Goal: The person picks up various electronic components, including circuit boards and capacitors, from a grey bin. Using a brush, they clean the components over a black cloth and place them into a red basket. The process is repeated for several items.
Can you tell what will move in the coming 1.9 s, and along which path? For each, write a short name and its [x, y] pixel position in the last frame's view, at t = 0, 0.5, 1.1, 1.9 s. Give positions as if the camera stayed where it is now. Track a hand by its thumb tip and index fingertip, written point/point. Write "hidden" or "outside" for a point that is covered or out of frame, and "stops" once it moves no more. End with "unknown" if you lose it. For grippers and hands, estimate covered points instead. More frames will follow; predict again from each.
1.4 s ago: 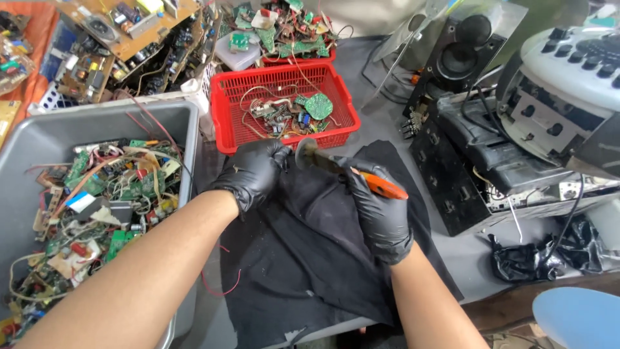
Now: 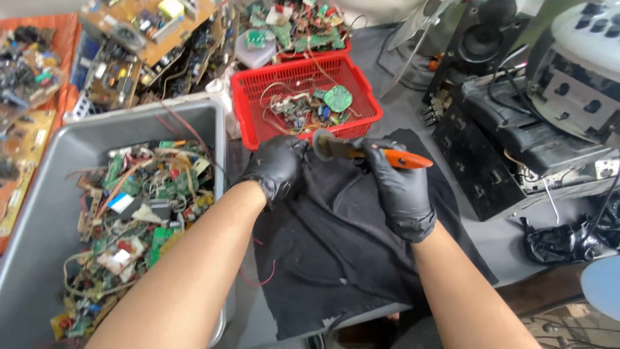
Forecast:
orange-handled pliers: [378, 154] [383, 142] [389, 146] [392, 146]
small component with round grey disc: [321, 145] [328, 144] [331, 139] [340, 139]
left hand: [303, 143]/[302, 147] [310, 143]/[311, 152] [304, 143]/[304, 154] [317, 144]/[314, 160]
right hand: [365, 145]/[368, 144] [367, 134]/[373, 135] [373, 143]/[379, 138] [368, 133]/[379, 136]

